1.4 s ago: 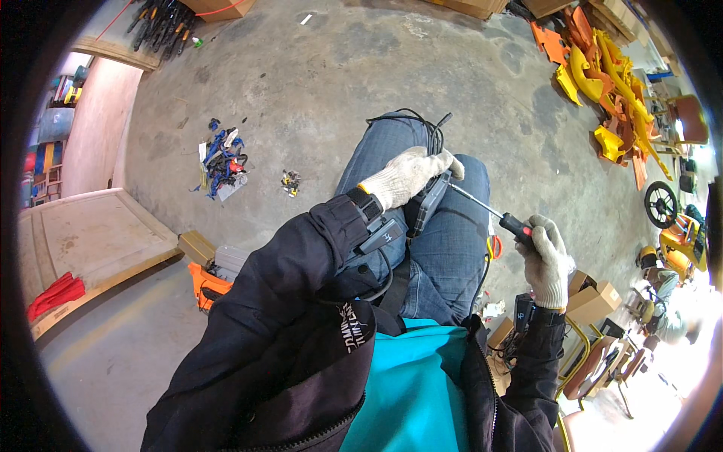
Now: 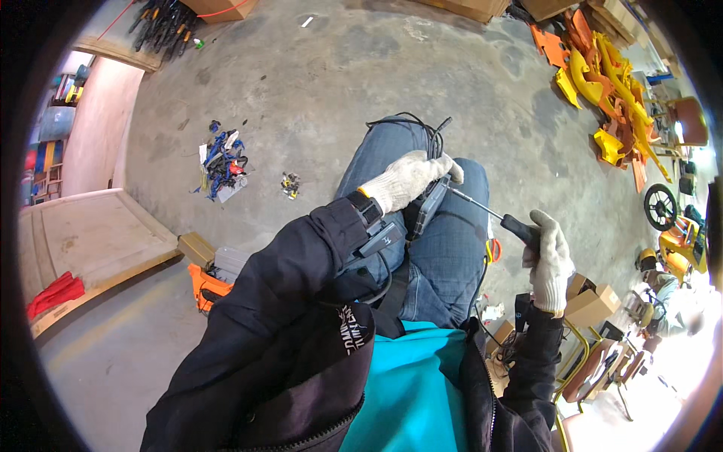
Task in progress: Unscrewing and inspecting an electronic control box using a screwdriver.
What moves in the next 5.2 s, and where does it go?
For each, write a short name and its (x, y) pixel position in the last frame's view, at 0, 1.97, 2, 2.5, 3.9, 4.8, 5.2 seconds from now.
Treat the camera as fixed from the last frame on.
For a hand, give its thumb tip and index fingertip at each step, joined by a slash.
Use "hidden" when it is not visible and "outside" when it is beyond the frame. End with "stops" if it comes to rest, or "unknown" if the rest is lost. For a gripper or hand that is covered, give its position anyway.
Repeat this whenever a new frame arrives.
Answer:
gray electronic control box with black cable: (428, 207) (430, 207) (429, 207) (432, 204) (449, 213) (383, 168) (367, 175)
screwdriver with black and red handle: (505, 220) (517, 217) (518, 213) (513, 192) (476, 164) (510, 168) (496, 138)
left hand: (451, 158)/(454, 183) (451, 161)/(455, 184) (451, 161)/(454, 184) (453, 156)/(457, 180) (470, 169)/(481, 171) (351, 117)/(382, 123) (340, 130)/(372, 136)
right hand: (537, 230)/(532, 219) (551, 229)/(538, 224) (554, 229)/(539, 224) (502, 214)/(501, 211) (465, 183)/(461, 174) (493, 188)/(497, 186) (480, 161)/(486, 159)

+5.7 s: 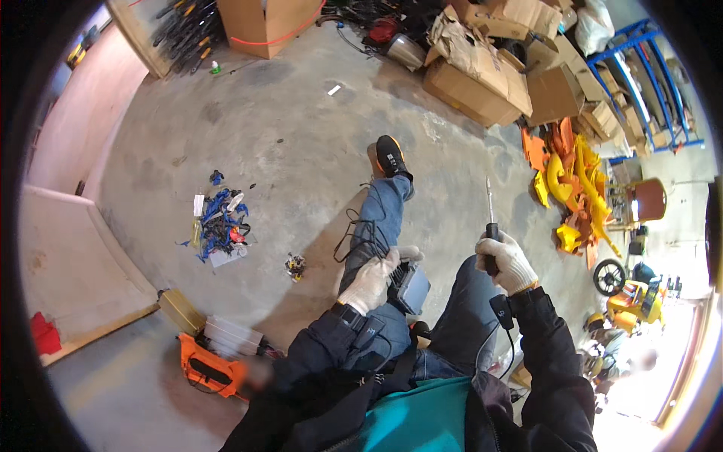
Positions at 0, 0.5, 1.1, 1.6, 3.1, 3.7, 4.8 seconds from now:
gray electronic control box with black cable: (410, 288) (413, 284) (437, 279) (441, 275) (493, 289) (444, 282) (446, 274)
screwdriver with black and red handle: (491, 224) (476, 171) (434, 264) (444, 260) (524, 286) (517, 290) (500, 304)
left hand: (396, 248)/(415, 256) (395, 246)/(418, 253) (424, 264)/(431, 278) (421, 254)/(431, 268) (505, 295)/(500, 267) (446, 277)/(445, 262) (455, 276)/(440, 244)
right hand: (481, 243)/(483, 242) (467, 191)/(468, 193) (424, 264)/(427, 265) (432, 260)/(433, 264) (511, 299)/(503, 282) (514, 301)/(509, 289) (517, 321)/(512, 306)

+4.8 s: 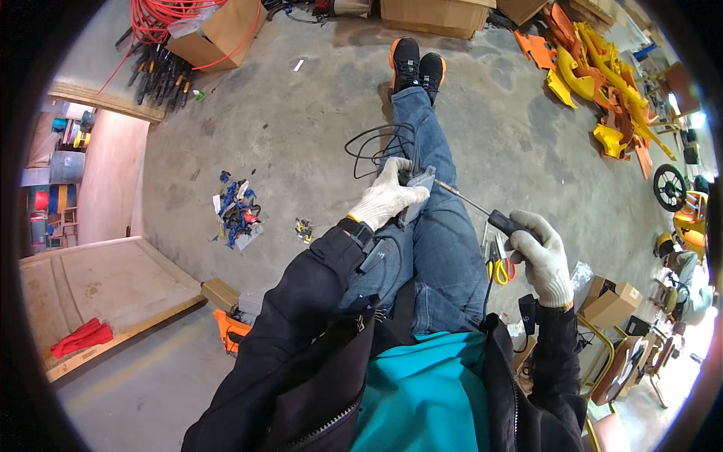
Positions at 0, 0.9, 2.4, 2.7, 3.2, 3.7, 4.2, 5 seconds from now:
screwdriver with black and red handle: (491, 217) (472, 219) stops
left hand: (424, 194)/(406, 164) (425, 198)/(414, 169) (437, 191)/(417, 172) (437, 191)/(418, 171) (438, 188)/(418, 170) (437, 188)/(416, 170) (438, 189)/(417, 172) (432, 193)/(412, 170)
right hand: (518, 238)/(513, 218) (498, 234)/(491, 222) (502, 232)/(488, 239) (502, 230)/(489, 232) (500, 233)/(487, 234) (499, 234)/(488, 234) (499, 237)/(489, 238) (489, 239)/(485, 223)

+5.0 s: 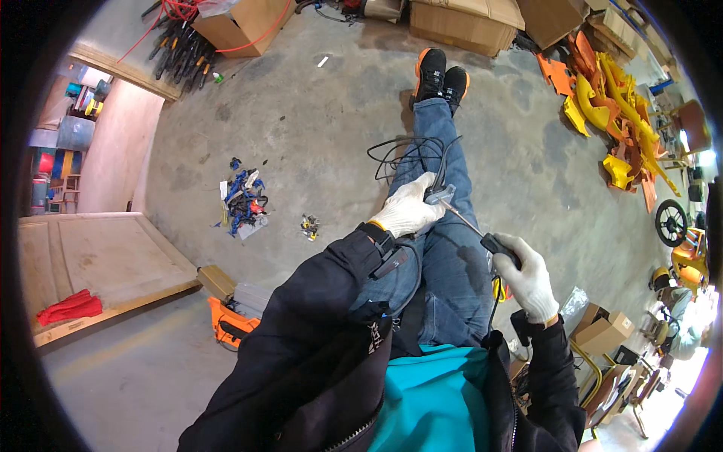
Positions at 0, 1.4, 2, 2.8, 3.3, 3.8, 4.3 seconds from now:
gray electronic control box with black cable: (437, 205) (449, 192) (433, 192) (441, 199) (436, 199) stops
left hand: (447, 206)/(429, 181) (458, 194)/(443, 183) (443, 196)/(436, 185) (444, 199)/(432, 184) (443, 200)/(427, 179) (444, 205)/(422, 176) (445, 207)/(420, 176)
right hand: (498, 256)/(495, 240) (515, 251)/(505, 252) (527, 220)/(504, 228) (528, 225)/(505, 228) (514, 241)/(509, 232) (522, 232)/(513, 234) (532, 225)/(519, 225)

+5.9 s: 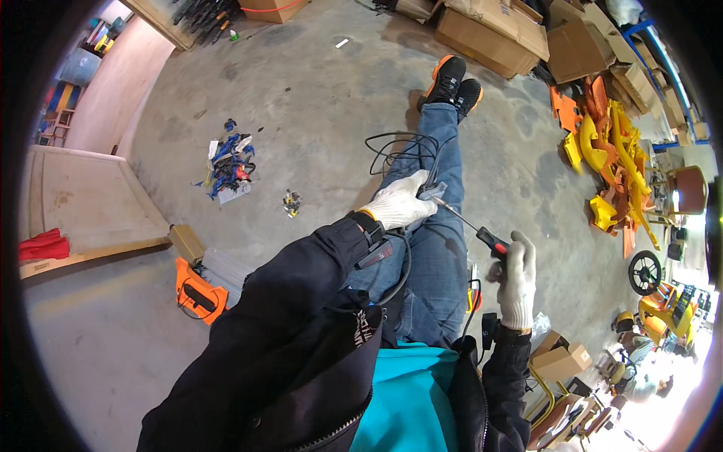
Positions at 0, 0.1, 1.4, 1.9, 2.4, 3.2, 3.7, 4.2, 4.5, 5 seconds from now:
gray electronic control box with black cable: (429, 199) (434, 198) (417, 196) (417, 194) (409, 193) (428, 201) stops
screwdriver with black and red handle: (479, 232) (482, 233) (468, 227) (470, 228) (465, 228) (476, 239) stops
left hand: (441, 206)/(422, 173) (440, 207)/(422, 174) (419, 202)/(424, 175) (420, 200)/(424, 175) (413, 197)/(413, 172) (436, 210)/(426, 179) stops
right hand: (515, 247)/(511, 238) (523, 242)/(509, 237) (496, 242)/(492, 235) (492, 248)/(493, 234) (486, 247)/(490, 233) (507, 254)/(500, 246) (518, 252)/(514, 241) (511, 255)/(511, 246) (510, 256)/(499, 251) (508, 256)/(499, 248)

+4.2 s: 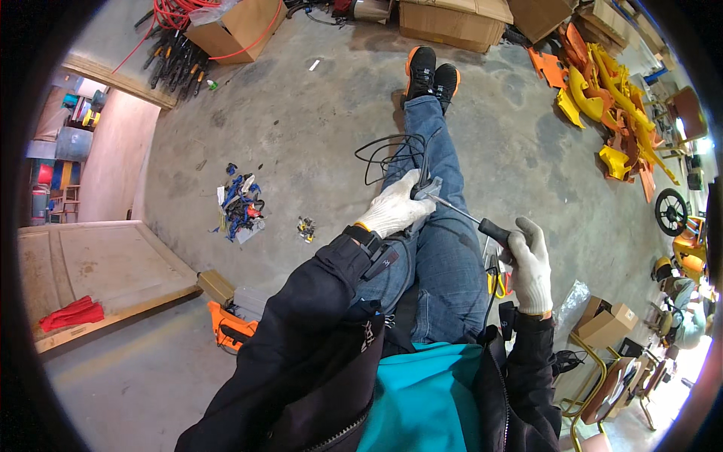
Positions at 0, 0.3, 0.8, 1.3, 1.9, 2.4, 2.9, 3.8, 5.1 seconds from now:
screwdriver with black and red handle: (481, 224) (479, 226) (478, 227) (481, 225) (482, 223) (481, 224) (483, 224) (462, 195) (431, 197)
right hand: (518, 231)/(519, 221) (517, 232)/(507, 230) (516, 233)/(506, 226) (517, 232)/(514, 221) (520, 232)/(515, 222) (519, 234)/(510, 224) (523, 234)/(513, 226) (453, 217)/(455, 217) (435, 208)/(434, 193)

